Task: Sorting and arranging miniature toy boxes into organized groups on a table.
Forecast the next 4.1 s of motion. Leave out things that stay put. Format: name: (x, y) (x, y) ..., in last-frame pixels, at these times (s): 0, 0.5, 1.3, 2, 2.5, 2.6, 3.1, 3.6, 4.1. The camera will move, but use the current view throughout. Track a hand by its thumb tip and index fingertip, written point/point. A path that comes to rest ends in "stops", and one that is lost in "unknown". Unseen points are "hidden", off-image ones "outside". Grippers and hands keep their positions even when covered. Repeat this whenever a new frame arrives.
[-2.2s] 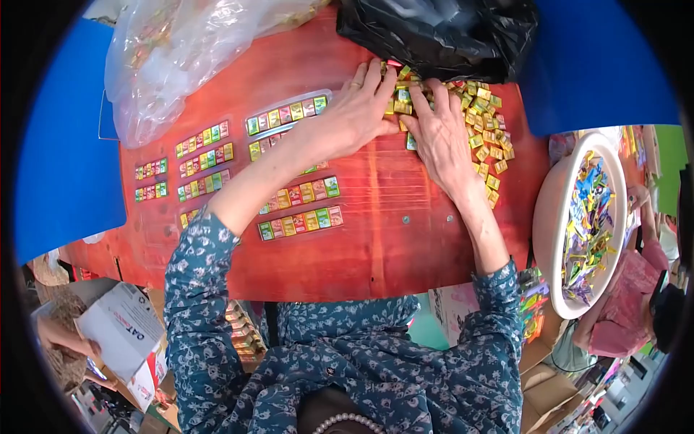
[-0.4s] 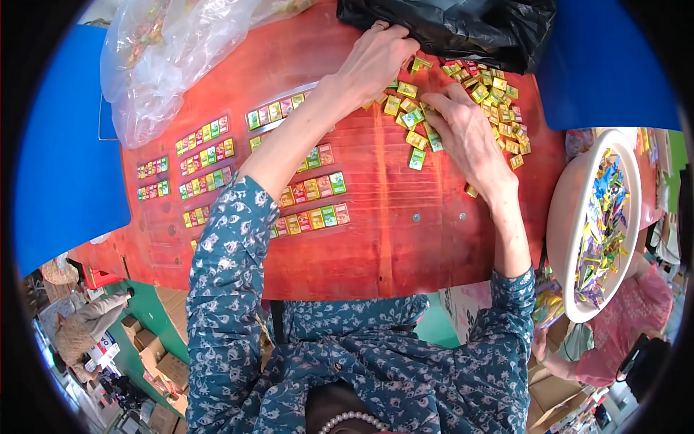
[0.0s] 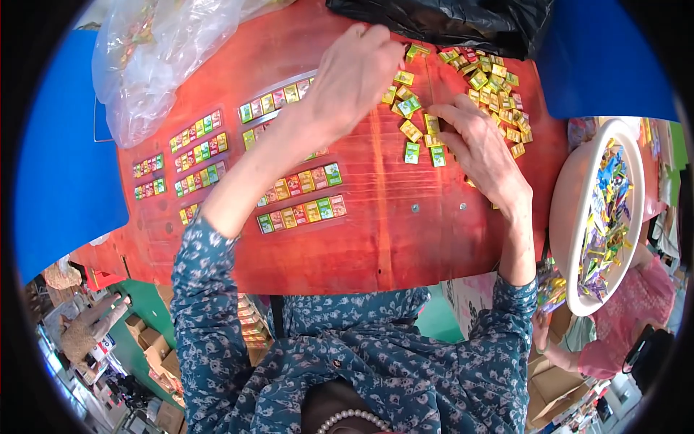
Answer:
green mini box: (438, 156) (438, 156) (438, 156) (435, 185) (442, 175) (444, 174) (439, 181) (434, 188) (431, 164)
yellow mini box: (433, 140) (430, 146) (428, 154) (428, 158) (429, 161) (429, 162) (430, 164) (420, 180) (421, 183)
left hand: (392, 70)/(397, 59) (402, 190)/(401, 182) (406, 151)/(420, 135) (419, 142)/(425, 134) (383, 175)/(390, 161) (386, 179)/(394, 161) (393, 177)/(394, 159) (393, 181)/(407, 161) (406, 187)/(422, 161)
right hand: (443, 132)/(433, 113) (435, 150)/(430, 120) (437, 172)/(435, 154) (421, 188)/(422, 165) (428, 190)/(417, 164) (429, 190)/(417, 163) (433, 179)/(432, 153) (426, 189)/(426, 167) (433, 209)/(439, 175)

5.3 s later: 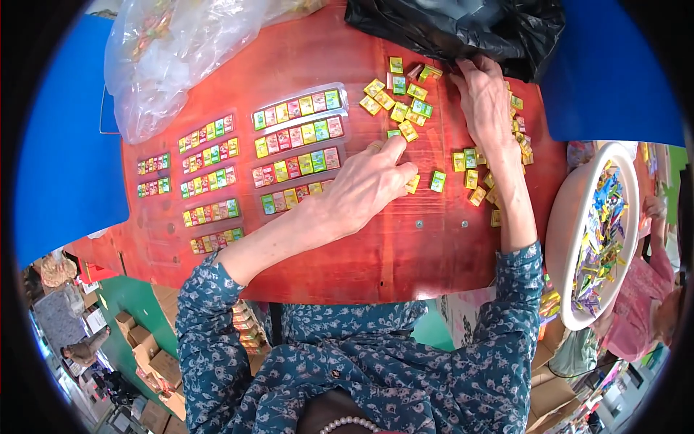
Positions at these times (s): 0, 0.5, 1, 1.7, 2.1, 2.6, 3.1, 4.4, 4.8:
green mini box: (437, 181) (437, 181) (437, 181) (437, 181) (437, 181) (435, 186) (430, 185) (445, 163) (449, 171)
red mini box: hidden (451, 96) (437, 109) (435, 110) (426, 153) (423, 183) stops
yellow mini box: hidden hidden hidden hidden hidden hidden hidden (452, 156) (435, 190)
left hand: (402, 191)/(406, 173) (401, 190)/(406, 172) (401, 190)/(405, 171) (398, 190)/(396, 177) (395, 190)/(398, 173) (393, 190)/(402, 168) (391, 191)/(399, 168) (389, 188)/(394, 170) (384, 189)/(394, 162)
right hand: (461, 77)/(456, 59) (457, 80)/(467, 62) (476, 123)/(477, 104) (436, 116)/(432, 93) (434, 162)/(432, 140) (434, 197)/(429, 169) (435, 197)/(431, 172) (447, 175)/(456, 160) (428, 201)/(443, 181)

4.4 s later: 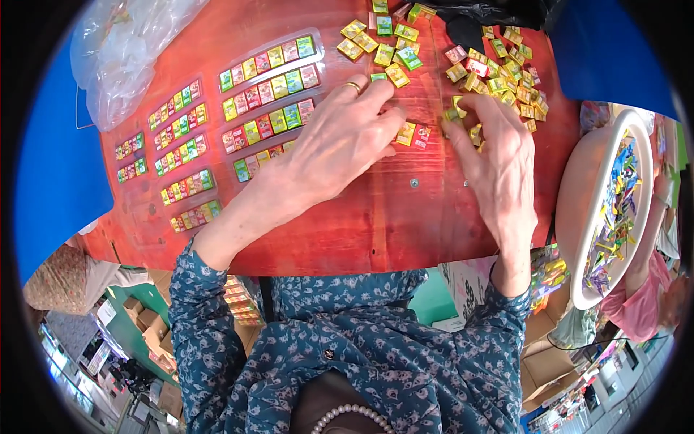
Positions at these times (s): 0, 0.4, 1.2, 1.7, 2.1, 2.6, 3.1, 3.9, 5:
green mini box: (451, 115) (456, 124) (456, 124) (455, 129) (450, 154) (445, 158) (446, 160) (451, 161) (451, 161)
red mini box: hidden (394, 130) hidden hidden (420, 142) (391, 140) stops
red mini box: (422, 136) (422, 136) (419, 147) (420, 147) stops
yellow mini box: (460, 106) (439, 146) (431, 154) (434, 154) stops
left hand: (385, 142)/(390, 122) (379, 144)/(390, 113) (393, 156)/(406, 131) (397, 164)/(406, 126) (414, 168)/(423, 141) (370, 147)/(382, 126) (383, 150)/(399, 124) (372, 143)/(363, 121) (408, 138)/(407, 121)
right hand: (453, 128)/(464, 112) (431, 158)/(449, 136) (419, 167)/(429, 140) (454, 142)/(455, 116) (454, 171)/(453, 139) (438, 175)/(442, 137) (433, 173)/(438, 139) (488, 78)/(484, 57) (438, 112)/(431, 104)

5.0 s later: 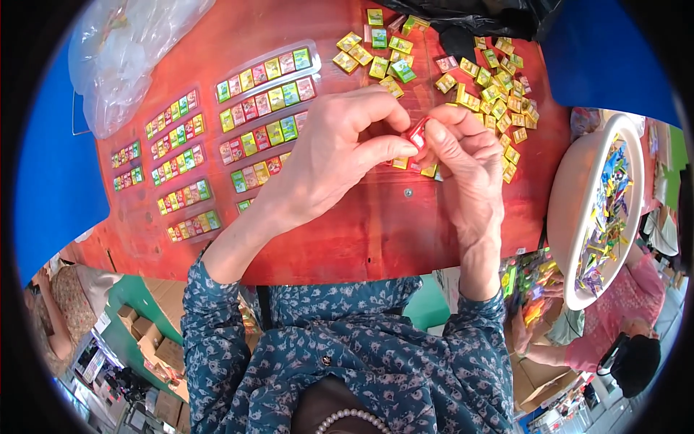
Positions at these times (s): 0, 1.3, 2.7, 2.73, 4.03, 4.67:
yellow mini box: (391, 87) (389, 89) (406, 97) stops
red mini box: (418, 131) (428, 58) stops
left hand: (400, 150)/(399, 133) (359, 126)/(360, 116) (336, 108)/(340, 101) (336, 117)/(340, 109) (372, 104)/(383, 91) (337, 163)/(350, 147)
right hand: (429, 124)/(422, 116) (408, 104)/(409, 93) (459, 165)/(463, 153) (455, 169)/(459, 155) (437, 183)/(446, 156) (429, 184)/(436, 154)

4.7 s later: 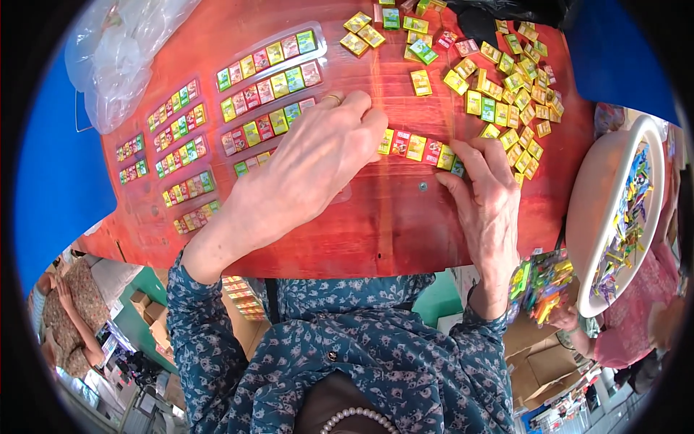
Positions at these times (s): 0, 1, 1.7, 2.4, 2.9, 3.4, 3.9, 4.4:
green mini box: (458, 166) hidden hidden hidden hidden hidden (160, 195) hidden
red mini box: (400, 143) (407, 145) hidden hidden (140, 191) (138, 197) (137, 201) hidden
yellow mini box: (415, 148) (420, 147) hidden hidden (146, 184) (145, 193) (144, 197) hidden
red mini box: (432, 152) (434, 154) hidden hidden (153, 177) (154, 187) stops
yellow mini box: (446, 157) (445, 163) hidden hidden hidden (161, 186) stops
yellow mini box: (385, 141) hidden hidden hidden hidden (134, 199) hidden hidden
left hand: (347, 153)/(361, 136) (389, 149)/(402, 125) (415, 153)/(401, 147) (191, 206)/(186, 189) (149, 189)/(143, 173) (134, 186)/(132, 176) (143, 191)/(137, 176) (175, 209)/(144, 176)
right hand: (446, 176)/(454, 145) (424, 168)/(439, 135) (439, 163)/(449, 133) (211, 192)/(194, 173) (158, 186)/(150, 172) (162, 179)/(161, 177) (164, 175)/(158, 174) (168, 184)/(168, 183)

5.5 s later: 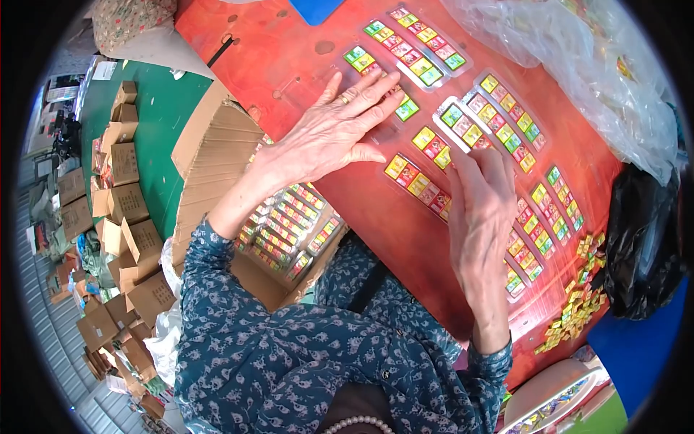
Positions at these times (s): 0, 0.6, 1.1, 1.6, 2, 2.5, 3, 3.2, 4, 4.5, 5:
green mini box: hidden hidden (579, 273) (572, 283) (544, 295) (544, 298) (544, 298) (544, 297) (544, 297) hidden hidden
yellow mini box: hidden hidden (569, 287) (569, 287) (561, 283) (553, 278) (552, 278) (554, 280) (549, 280) hidden hidden
red mini box: hidden hidden (587, 277) (587, 277) (587, 277) (587, 277) (587, 277) (587, 277) (581, 288) (563, 281) (559, 279)
left hand: (382, 174)/(398, 91) (352, 110)/(364, 61) (433, 108)/(440, 56) (555, 260)/(568, 256) (555, 271)/(562, 267) (564, 267)/(570, 267) (561, 265)/(571, 268) (547, 261)/(561, 262) (542, 279)/(553, 273) (547, 271)/(558, 269) (544, 269)/(559, 267)
right hand: (461, 187)/(456, 161) (485, 267)/(491, 255) (559, 308)/(569, 302) (565, 287)/(574, 282) (536, 299)/(545, 298) (537, 300)/(549, 298) (542, 290)/(555, 283) (547, 295)/(556, 289) (573, 285)/(586, 282) (554, 281)/(572, 271) (546, 285)/(571, 273)

